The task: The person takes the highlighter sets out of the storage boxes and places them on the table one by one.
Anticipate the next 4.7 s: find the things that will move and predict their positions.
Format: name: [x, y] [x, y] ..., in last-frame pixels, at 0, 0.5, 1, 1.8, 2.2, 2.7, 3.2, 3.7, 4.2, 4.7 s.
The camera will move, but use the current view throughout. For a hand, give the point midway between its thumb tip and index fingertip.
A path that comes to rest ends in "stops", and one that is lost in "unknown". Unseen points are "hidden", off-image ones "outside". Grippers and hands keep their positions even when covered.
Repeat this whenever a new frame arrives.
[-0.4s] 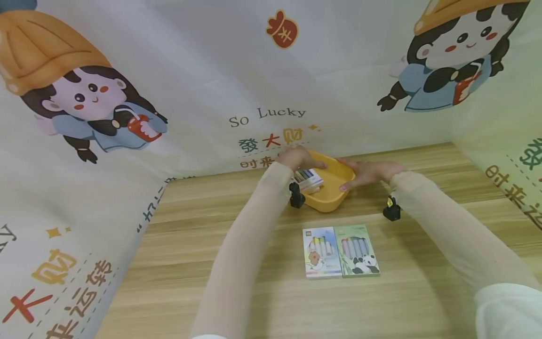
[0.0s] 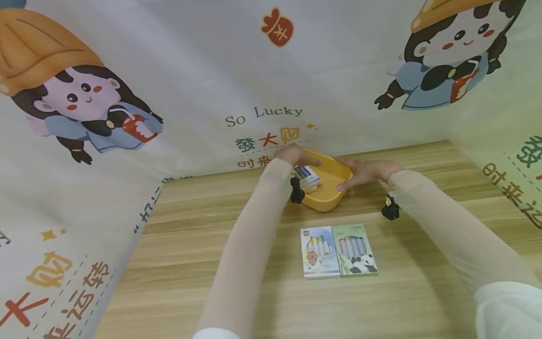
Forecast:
left hand: [298, 158] [294, 158] [296, 158] [299, 164] [299, 165] stops

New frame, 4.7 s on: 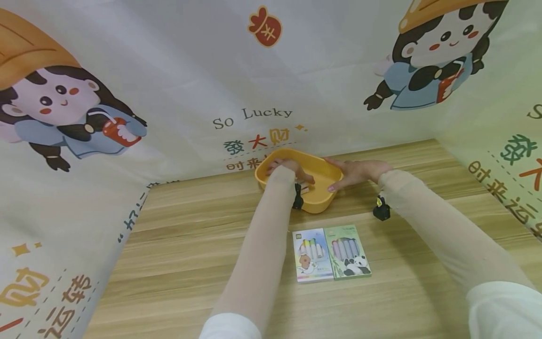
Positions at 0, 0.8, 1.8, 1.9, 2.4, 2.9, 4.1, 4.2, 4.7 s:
white highlighter set box with red logo: [296, 177] [294, 171] [291, 168] [291, 168] [291, 170] [291, 175] [279, 189] [279, 189] [274, 197]
left hand: [292, 170] [291, 163] [292, 166] [292, 168] [291, 172] [289, 172] [281, 184] [282, 185] [278, 191]

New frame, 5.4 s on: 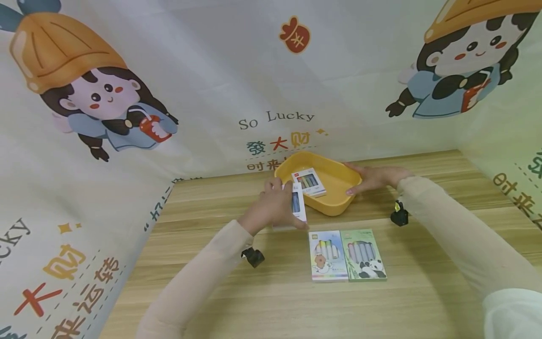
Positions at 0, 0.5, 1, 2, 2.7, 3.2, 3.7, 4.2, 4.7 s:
white highlighter set box with red logo: [288, 206] [287, 216] [287, 222] [287, 236] [288, 246] [290, 251] [292, 253] stops
left hand: [292, 201] [291, 210] [290, 216] [291, 229] [292, 238] [294, 243] [296, 246] stops

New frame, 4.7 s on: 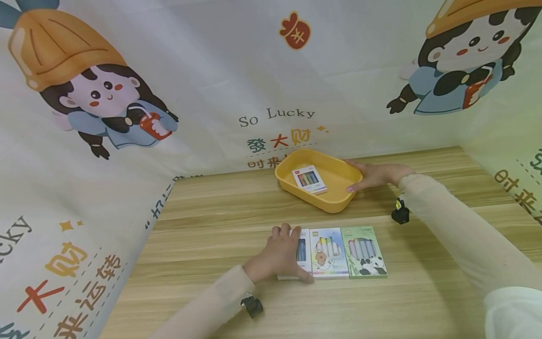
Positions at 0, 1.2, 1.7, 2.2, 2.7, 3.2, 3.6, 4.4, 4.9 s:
left hand: [298, 246] [303, 227] [303, 206] [306, 188] [308, 178] [307, 173] [306, 172] [304, 166] [306, 165]

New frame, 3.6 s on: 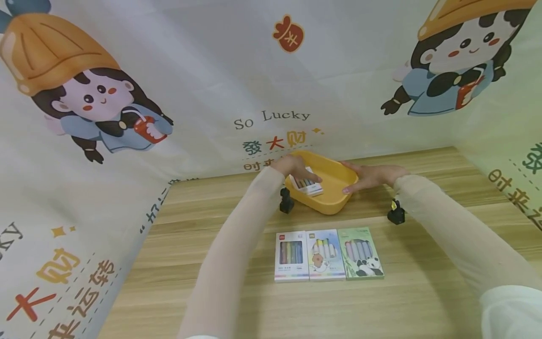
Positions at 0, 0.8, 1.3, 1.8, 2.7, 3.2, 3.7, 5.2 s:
left hand: [302, 174] [300, 168] [302, 167] [302, 167] [306, 175] [307, 180] [309, 182] [310, 184]

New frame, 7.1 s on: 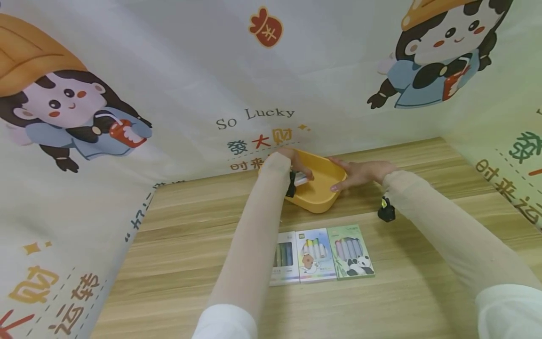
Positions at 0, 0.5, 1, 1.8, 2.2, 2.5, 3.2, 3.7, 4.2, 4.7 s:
white highlighter set box with red logo: [294, 172] [291, 168] [289, 167] [286, 171] [285, 176] [283, 179] [281, 186] [276, 188] [274, 194] [268, 202]
left hand: [294, 169] [292, 168] [292, 167] [289, 174] [288, 177] [286, 181] [284, 181] [281, 183] [278, 191] [273, 197]

